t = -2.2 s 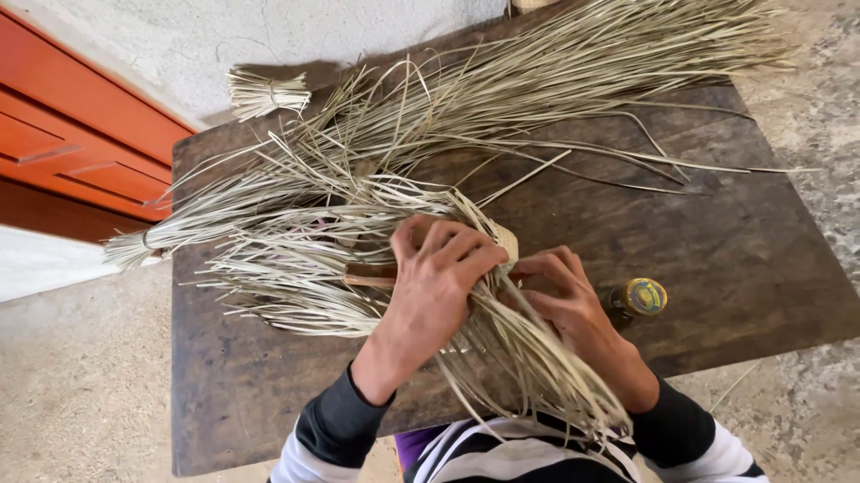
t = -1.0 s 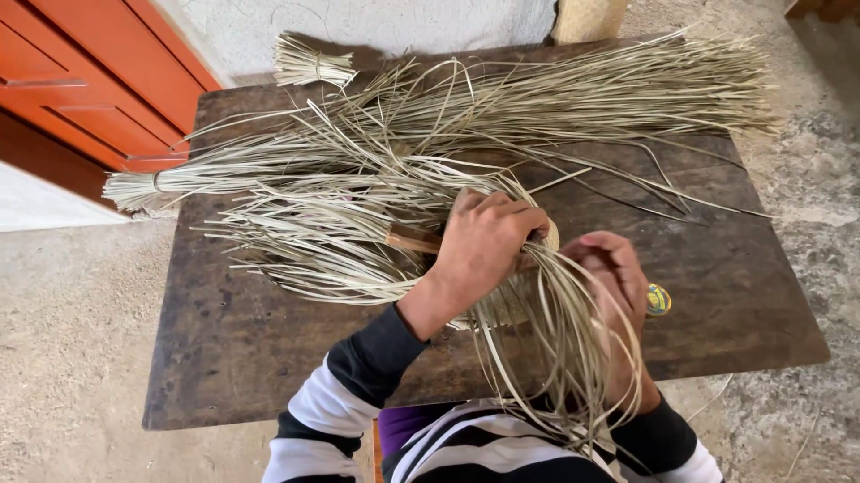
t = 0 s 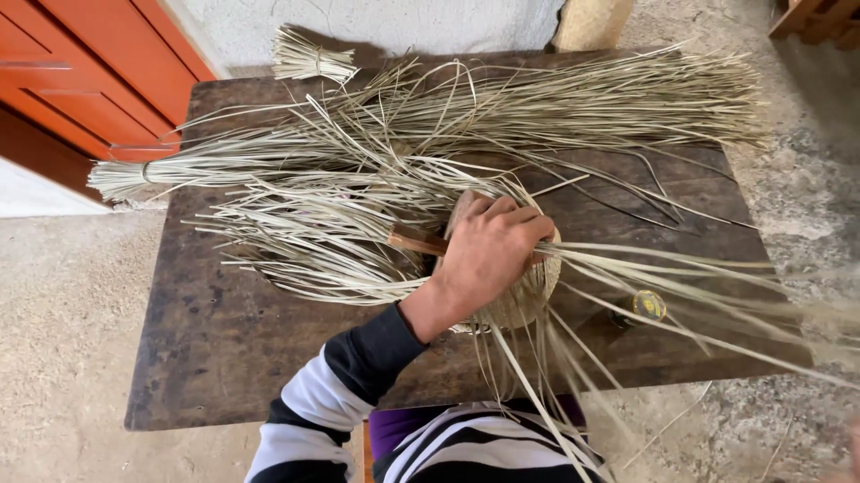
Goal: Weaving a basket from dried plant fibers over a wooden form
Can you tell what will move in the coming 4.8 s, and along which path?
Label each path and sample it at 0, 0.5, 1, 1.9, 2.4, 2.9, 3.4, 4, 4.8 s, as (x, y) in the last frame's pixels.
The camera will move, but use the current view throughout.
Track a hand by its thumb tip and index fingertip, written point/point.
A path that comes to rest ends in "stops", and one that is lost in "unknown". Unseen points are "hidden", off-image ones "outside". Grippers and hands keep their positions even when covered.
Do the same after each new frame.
partly woven straw basket on a wooden form: (511, 275) (502, 296) (504, 285) (504, 263) (511, 259) (512, 243) (514, 249) (504, 263) (514, 256)
left hand: (524, 240)/(542, 239) (529, 238)/(536, 241) (518, 231)/(536, 236) (379, 53)/(315, 63) (527, 377)/(538, 362) (544, 326)/(552, 235) (455, 300)/(456, 261) (440, 244)/(449, 282) (443, 262)/(453, 300)

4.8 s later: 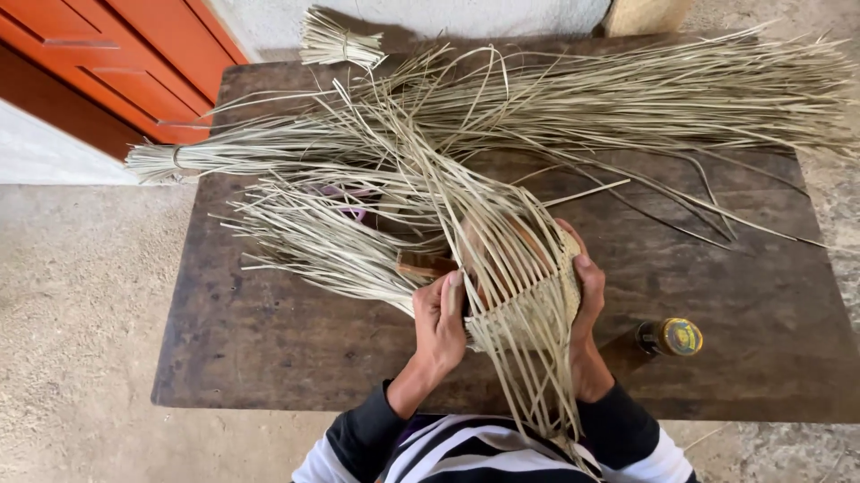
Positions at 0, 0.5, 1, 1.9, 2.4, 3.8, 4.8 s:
partly woven straw basket on a wooden form: (521, 288) (566, 318) (570, 331) (568, 319) (552, 306) (579, 334) (563, 340)
left hand: (449, 281)/(458, 320) (485, 313)/(474, 347) outside/(610, 384) (590, 429)/(619, 351) (586, 433)/(606, 346) (555, 372)/(583, 386) (517, 370)/(507, 356)
right hand: (586, 264)/(557, 230) (621, 297)/(595, 256) (521, 452)/(608, 384) (615, 314)/(608, 303) (603, 291)/(606, 313) (519, 389)/(501, 400) (412, 478)/outside

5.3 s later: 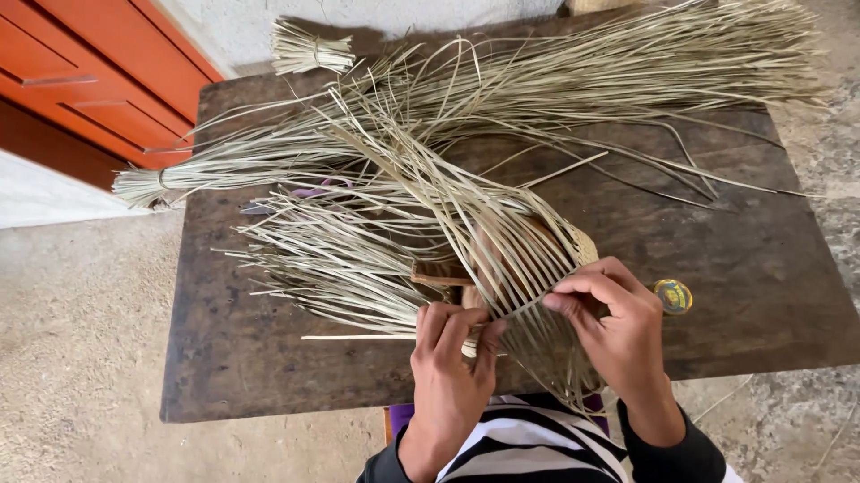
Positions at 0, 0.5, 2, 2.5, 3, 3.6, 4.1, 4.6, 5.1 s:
partly woven straw basket on a wooden form: (529, 288) (531, 278) (538, 284) (548, 289) (549, 294) (545, 290) (535, 300) (537, 285) (541, 288)
left hand: (503, 325)/(488, 316) (496, 319)/(487, 319) (485, 323)/(485, 315) (494, 320)/(490, 310) (501, 327)/(490, 319) (496, 327)/(489, 332) (500, 329)/(487, 335) (480, 323)/(478, 329) (479, 311)/(466, 329)
right hand: (546, 293)/(556, 288) (549, 284)/(555, 283) (472, 303)/(486, 307) (528, 352)/(512, 358) (580, 354)/(632, 288) (518, 346)/(512, 344) (408, 129)/(421, 125) (604, 299)/(589, 207) (558, 270)/(577, 236)

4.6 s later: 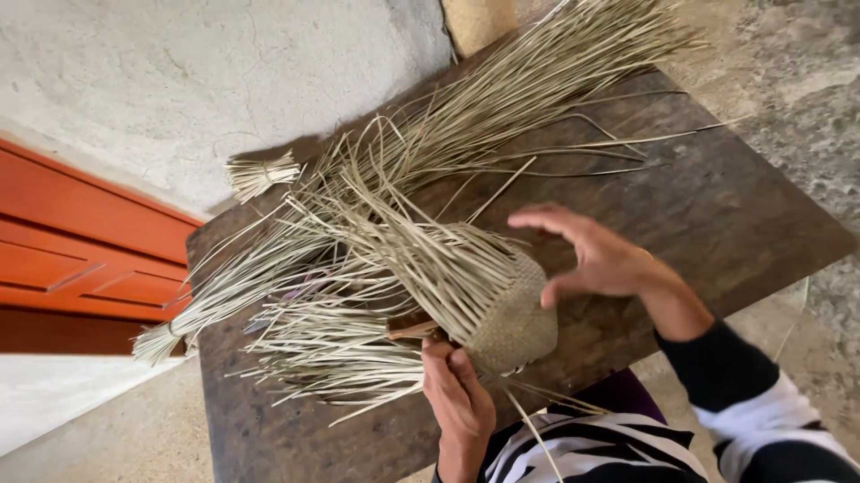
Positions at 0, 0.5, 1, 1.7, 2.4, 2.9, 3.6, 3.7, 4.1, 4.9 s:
partly woven straw basket on a wooden form: (492, 302) (499, 303) (501, 304) (502, 302) (491, 296) (488, 303) (469, 329) (462, 327) (456, 322) (450, 324)
small jar with a yellow and blue label: (635, 265) (635, 265) (635, 265) (635, 265) (635, 265) (635, 265) (633, 270) (605, 296) (542, 352) (491, 293)
left hand: (452, 355)/(458, 361) (451, 344)/(450, 364) (448, 346)/(450, 359) (452, 343)/(456, 353) (422, 333)/(443, 330) (427, 314)/(438, 346) (418, 318)/(440, 337) (416, 318)/(433, 332) (417, 317)/(440, 332) (426, 317)/(445, 341)
right hand: (538, 294)/(505, 219) (503, 282)/(514, 245) (508, 294)/(510, 243) (492, 282)/(506, 245) (534, 245)/(507, 227) (519, 282)/(503, 234) (598, 245)/(601, 242) (583, 279)/(576, 281) (520, 376)/(511, 352) (446, 272)/(447, 291)

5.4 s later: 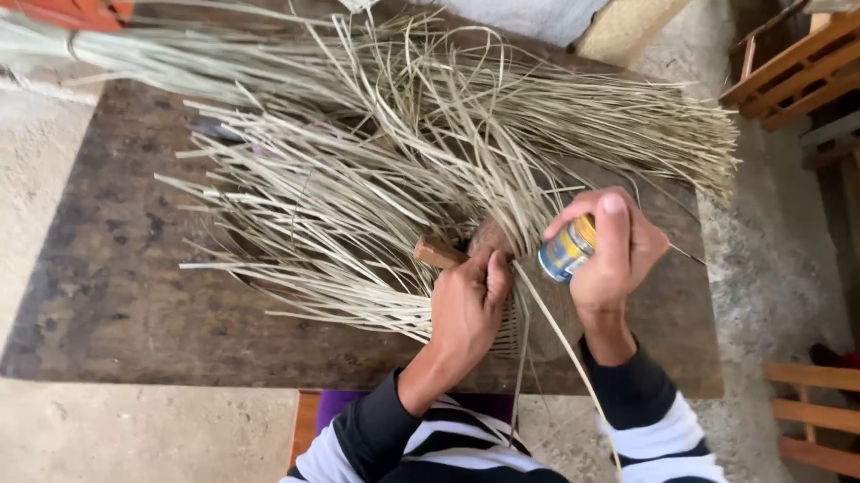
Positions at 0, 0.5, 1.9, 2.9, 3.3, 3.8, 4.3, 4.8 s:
partly woven straw basket on a wooden form: (524, 282) (542, 287) (541, 287) (554, 283) stops
small jar with a yellow and blue label: (571, 247) (585, 242) (592, 264) (644, 225) (646, 228) (640, 231) (654, 243) (680, 278)
left hand: (499, 255)/(503, 282) (501, 258)/(500, 289) (511, 258)/(494, 295) (502, 261)/(483, 297) stops
right hand: (610, 214)/(565, 235) (617, 203)/(566, 235) (634, 240)/(576, 255) (661, 176)/(624, 208) (663, 179)/(623, 212) (657, 180)/(627, 210) (665, 189)/(631, 219) (694, 219)/(647, 250)

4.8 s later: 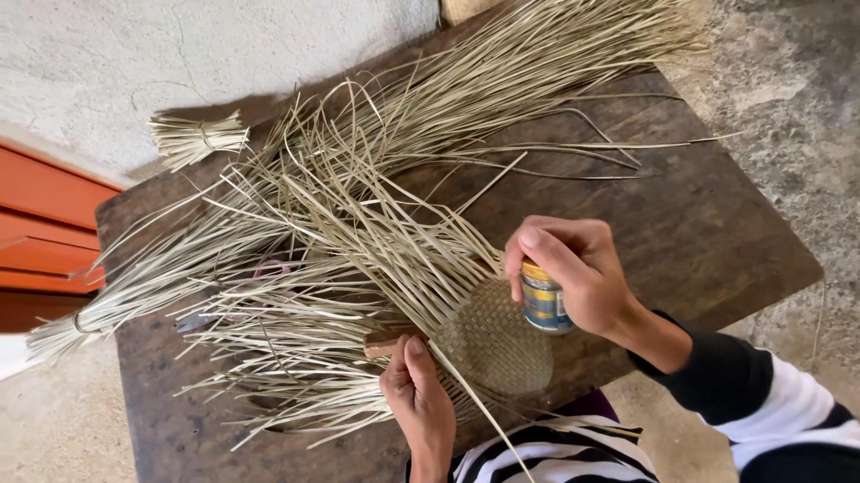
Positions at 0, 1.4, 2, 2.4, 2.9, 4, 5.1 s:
small jar with a yellow and blue label: (548, 294) (574, 341) (548, 347) (566, 376) (564, 385) hidden hidden
right hand: (518, 233)/(508, 276) (558, 286)/(534, 327) (540, 300)/(519, 336) (559, 330)/(537, 356) (558, 344)/(541, 364) (563, 390)/(536, 394) (546, 388)/(522, 393)

